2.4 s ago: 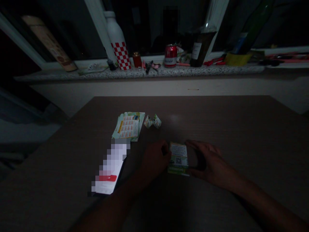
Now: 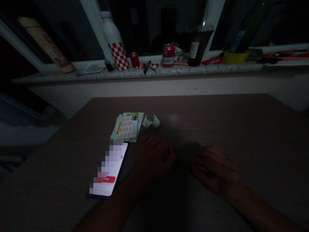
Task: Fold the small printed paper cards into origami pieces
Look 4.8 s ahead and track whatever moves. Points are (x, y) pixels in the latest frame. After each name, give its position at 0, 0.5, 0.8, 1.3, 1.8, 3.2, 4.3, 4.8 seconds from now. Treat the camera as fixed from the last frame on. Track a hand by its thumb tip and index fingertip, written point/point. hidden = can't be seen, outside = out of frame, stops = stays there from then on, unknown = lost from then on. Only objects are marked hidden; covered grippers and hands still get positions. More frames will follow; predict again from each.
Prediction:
green and white printed paper card: (189, 159) (187, 159) (189, 160) (186, 152) (188, 152) (185, 155) (180, 178) (185, 173)
left hand: (170, 147)/(169, 151) (182, 161)/(182, 161) (185, 165)/(184, 167) (178, 160)/(178, 164) (178, 159)/(178, 158) (171, 147)/(170, 142) (182, 158)/(180, 159) (188, 164)/(184, 163)
right hand: (193, 165)/(190, 166) (194, 161)/(192, 159) (194, 161)/(194, 161) (202, 151)/(203, 151) (202, 153)/(199, 151) (198, 152)/(191, 154) (198, 175)/(193, 174) (195, 168)/(197, 173)

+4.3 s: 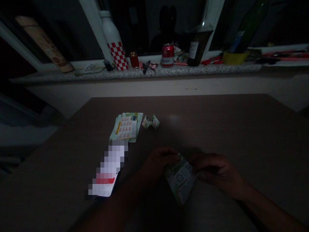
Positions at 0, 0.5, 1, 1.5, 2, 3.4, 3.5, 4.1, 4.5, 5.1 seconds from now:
green and white printed paper card: (180, 178) (184, 173) (185, 168) (185, 166) (185, 164) (184, 164) (185, 163) (184, 162) (183, 159) (186, 163)
left hand: (181, 159)/(179, 159) (187, 165)/(184, 163) (185, 161)/(183, 160) (184, 159)/(183, 159) (184, 159)/(183, 160) (183, 162)/(183, 162) (183, 162)/(183, 162) (182, 157)/(181, 159) (177, 158)/(177, 157) (179, 167)/(186, 167)
right hand: (197, 175)/(193, 174) (195, 168)/(197, 173) (195, 164)/(191, 159) (195, 164)/(191, 160) (194, 163)/(189, 161) (194, 165)/(189, 162) (195, 164)/(190, 162) (191, 164)/(186, 159) (193, 163)/(188, 161) (194, 167)/(189, 164)

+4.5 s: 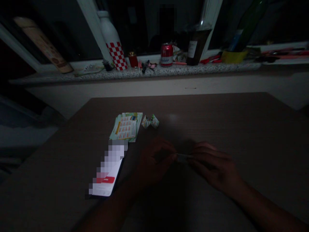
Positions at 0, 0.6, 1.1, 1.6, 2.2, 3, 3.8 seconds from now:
green and white printed paper card: (182, 158) (185, 162) (187, 160) (185, 160) (186, 158) (186, 163) (186, 161)
left hand: (177, 157)/(176, 156) (179, 166)/(185, 166) (182, 164)/(184, 163) (177, 161)/(179, 162) (177, 156)/(177, 157) (183, 169)/(186, 170) (172, 161)/(174, 162)
right hand: (192, 162)/(187, 159) (193, 166)/(188, 163) (198, 165)/(192, 161) (200, 165)/(193, 163) (198, 158)/(195, 157) (193, 170)/(192, 171) (200, 164)/(201, 167)

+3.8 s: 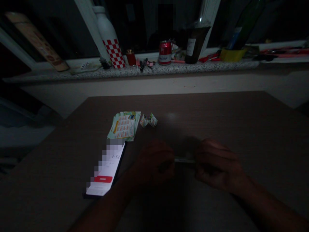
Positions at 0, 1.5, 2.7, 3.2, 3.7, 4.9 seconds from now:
green and white printed paper card: (184, 160) (184, 152) hidden (185, 151) (186, 155) (188, 164)
left hand: (170, 160)/(172, 161) (172, 159)/(174, 158) (180, 165)/(179, 166) (162, 155)/(163, 155) (177, 156)/(180, 156) (177, 167)/(179, 169)
right hand: (197, 163)/(199, 166) (195, 160)/(195, 159) (189, 169)/(184, 168) (201, 157)/(196, 156) (195, 160)/(194, 157) (203, 164)/(203, 168)

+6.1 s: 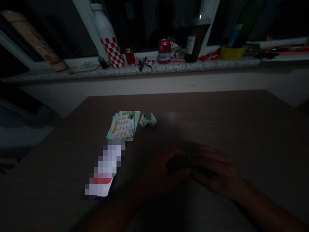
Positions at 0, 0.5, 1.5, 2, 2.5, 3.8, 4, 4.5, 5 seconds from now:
green and white printed paper card: (184, 163) (182, 168) (184, 161) (184, 157) (186, 160) stops
left hand: (189, 172)/(188, 162) (182, 162)/(184, 163) (176, 160)/(181, 151) (174, 164)/(179, 153) (177, 171)/(178, 171) (178, 165)/(178, 164) (179, 161)/(177, 162) (178, 159)/(177, 160) (180, 159)/(177, 158)
right hand: (191, 170)/(188, 168) (189, 164)/(186, 158) (186, 160)/(185, 139) (188, 155)/(187, 142) (191, 155)/(183, 149) (190, 167)/(180, 157) (190, 167)/(180, 157) (190, 169)/(180, 157) (190, 167)/(180, 155)

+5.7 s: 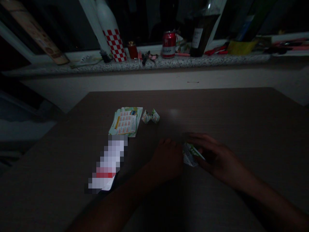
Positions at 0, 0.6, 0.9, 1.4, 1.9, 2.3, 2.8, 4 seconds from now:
green and white printed paper card: (191, 155) (192, 155) (190, 147) (190, 138) (191, 139) (187, 144) (184, 153) (185, 153)
left hand: (183, 156)/(180, 154) (182, 157)/(180, 154) (182, 151)/(181, 152) (181, 146)/(180, 153) (182, 146)/(181, 154) (179, 148)/(177, 153) (178, 152)/(177, 152) (178, 151)/(175, 151)
right hand: (198, 156)/(186, 143) (194, 164)/(183, 146) (196, 154)/(189, 142) (193, 153)/(191, 149) (195, 152)/(193, 151) (201, 147)/(197, 142) (189, 159)/(184, 158) (187, 161)/(181, 155)

